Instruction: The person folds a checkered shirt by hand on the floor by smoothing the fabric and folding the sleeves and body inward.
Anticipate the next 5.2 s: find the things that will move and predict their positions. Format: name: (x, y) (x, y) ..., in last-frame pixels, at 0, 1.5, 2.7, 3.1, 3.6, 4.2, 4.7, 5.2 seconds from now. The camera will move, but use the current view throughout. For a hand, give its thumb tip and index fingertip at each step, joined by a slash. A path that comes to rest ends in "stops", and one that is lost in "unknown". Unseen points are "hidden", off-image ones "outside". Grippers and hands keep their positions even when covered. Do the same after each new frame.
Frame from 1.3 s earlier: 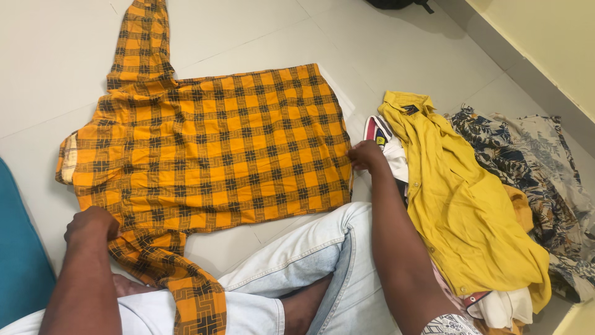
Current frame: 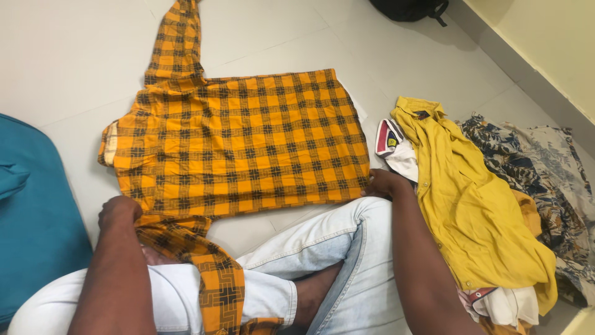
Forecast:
left hand: (134, 213)/(127, 213) (223, 213)/(213, 210) (226, 131)/(215, 115) (127, 129)/(104, 121) (99, 122)/(110, 128) (176, 135)/(161, 114) (230, 150)/(219, 127) (232, 152)/(220, 128)
right hand: (363, 194)/(361, 178) (365, 166)/(373, 168) (289, 136)/(291, 117) (288, 136)/(290, 117) (291, 135)/(293, 116) (291, 134)/(293, 116) (328, 114)/(340, 102) (265, 99)/(266, 83)

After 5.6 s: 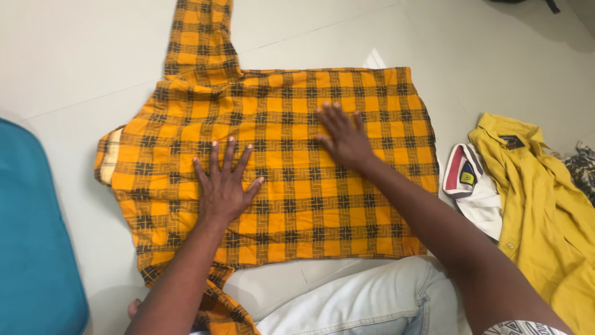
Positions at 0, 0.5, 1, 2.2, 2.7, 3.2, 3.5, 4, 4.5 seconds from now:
left hand: (262, 179)/(249, 146) (262, 180)/(250, 147) (265, 174)/(252, 142) (161, 101)/(141, 104) (225, 71)/(223, 65) (201, 104)/(187, 79) (191, 122)/(181, 94) (228, 165)/(219, 134) (229, 165)/(219, 135)
right hand: (327, 129)/(330, 103) (359, 106)/(365, 84) (320, 138)/(323, 112) (320, 134)/(320, 111) (319, 135)/(319, 112) (322, 134)/(322, 112) (323, 133)/(322, 110) (367, 126)/(379, 103) (259, 226)/(260, 192)

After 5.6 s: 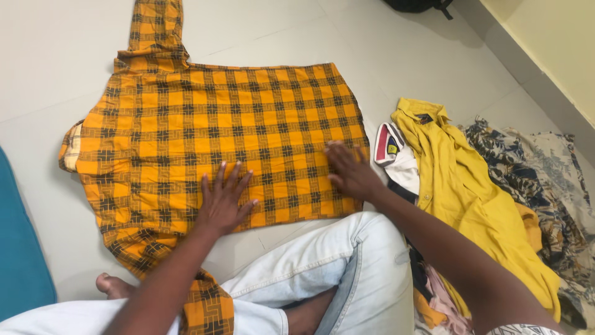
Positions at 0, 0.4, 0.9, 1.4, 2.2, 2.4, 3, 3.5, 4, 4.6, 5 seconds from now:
left hand: (258, 202)/(251, 173) (259, 200)/(251, 168) (261, 200)/(253, 167) (261, 201)/(253, 168) (259, 201)/(250, 168) (261, 199)/(253, 167) (261, 197)/(254, 163) (216, 89)/(206, 67) (211, 88)/(195, 64) stops
right hand: (330, 174)/(330, 147) (334, 199)/(319, 176) (314, 172)/(311, 143) (321, 205)/(306, 179) (335, 127)/(340, 105) (352, 108)/(363, 90) (318, 82)/(325, 69) (285, 98)/(290, 76) (261, 71)/(271, 53) (311, 74)/(318, 56) (345, 76)/(356, 61)

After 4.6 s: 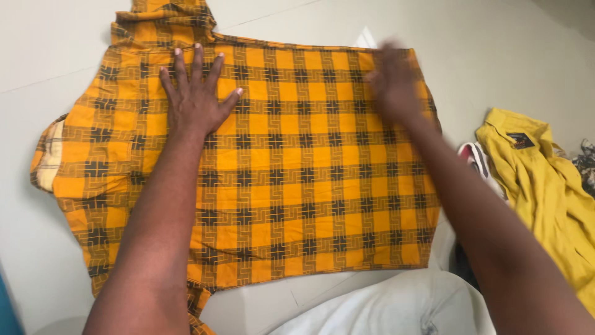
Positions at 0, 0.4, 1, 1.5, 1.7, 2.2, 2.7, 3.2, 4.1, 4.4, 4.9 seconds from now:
orange and black checkered shirt: (244, 163) (244, 163) (244, 163) (244, 163) (244, 163) (244, 163) (244, 163) (244, 163) (261, 159) (260, 163) (272, 164)
left hand: (241, 89)/(220, 52) (239, 89)/(217, 52) (269, 111)/(247, 84) (136, 180)/(101, 149) (171, 157)/(141, 126) (144, 75)/(119, 44) (242, 246)/(245, 200) (94, 238)/(64, 231) (141, 238)/(108, 228) (125, 234)/(107, 217) (115, 238)/(124, 226)
right hand: (373, 74)/(385, 46) (419, 78)/(434, 55) (377, 158)/(384, 126) (383, 161)/(394, 129) (382, 161)/(392, 130) (381, 157)/(390, 126) (383, 161)/(390, 130) (387, 163)/(397, 133) (408, 225)/(420, 226) (411, 230)/(415, 227) (430, 223)/(432, 204)

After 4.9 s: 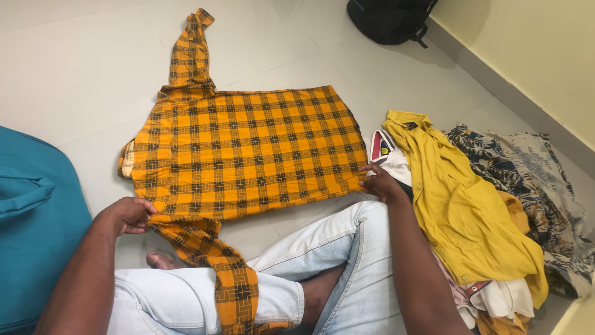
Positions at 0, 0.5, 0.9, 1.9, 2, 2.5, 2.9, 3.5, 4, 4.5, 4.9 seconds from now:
orange and black checkered shirt: (249, 154) (252, 155) (253, 156) (250, 150) (249, 149) (250, 153) (247, 158) (241, 143) (247, 143) (240, 140) (240, 139)
left hand: (149, 219)/(154, 212) (148, 219)/(160, 208) (155, 212)/(168, 208) (140, 202)/(149, 194) (139, 200)/(147, 192) (141, 208)/(141, 206) (141, 206)/(143, 200) (142, 187)/(139, 177) (142, 175)/(143, 168) (133, 173)/(144, 166) (148, 180)/(148, 165)
right hand: (363, 182)/(363, 171) (364, 202)/(357, 194) (357, 193)/(359, 185) (362, 196)/(361, 193) (361, 195)/(361, 191) (367, 201)/(364, 196) (367, 192)/(364, 192) (340, 148)/(343, 148) (312, 172)/(311, 169) (235, 211)/(238, 211) (247, 229)/(246, 203)

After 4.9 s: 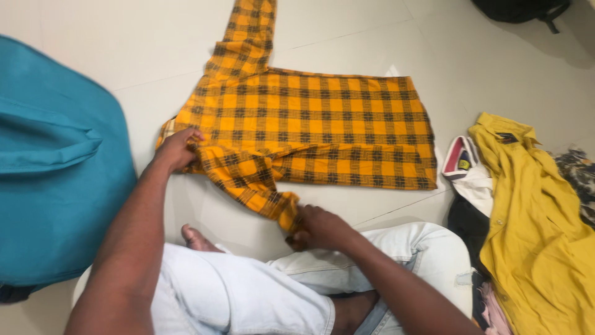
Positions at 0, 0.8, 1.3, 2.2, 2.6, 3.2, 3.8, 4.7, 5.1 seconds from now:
orange and black checkered shirt: (297, 130) (294, 131) (309, 135) (286, 135) (293, 143) (303, 140) (305, 137) (302, 137) (297, 137)
left hand: (197, 158)/(199, 142) (190, 160)/(184, 160) (186, 161)/(179, 163) (176, 166)/(182, 160) (186, 177)/(191, 168) (195, 172)/(212, 158) (208, 145)/(203, 147) (215, 149)/(210, 139) (219, 150)/(212, 136)
right hand: (292, 241)/(295, 209) (417, 170)/(423, 173) (426, 179)/(427, 181) (420, 190)/(426, 187) (419, 181)/(424, 179) (321, 246)/(320, 227) (351, 161)/(365, 147) (382, 146)/(385, 129) (373, 161)/(392, 143)

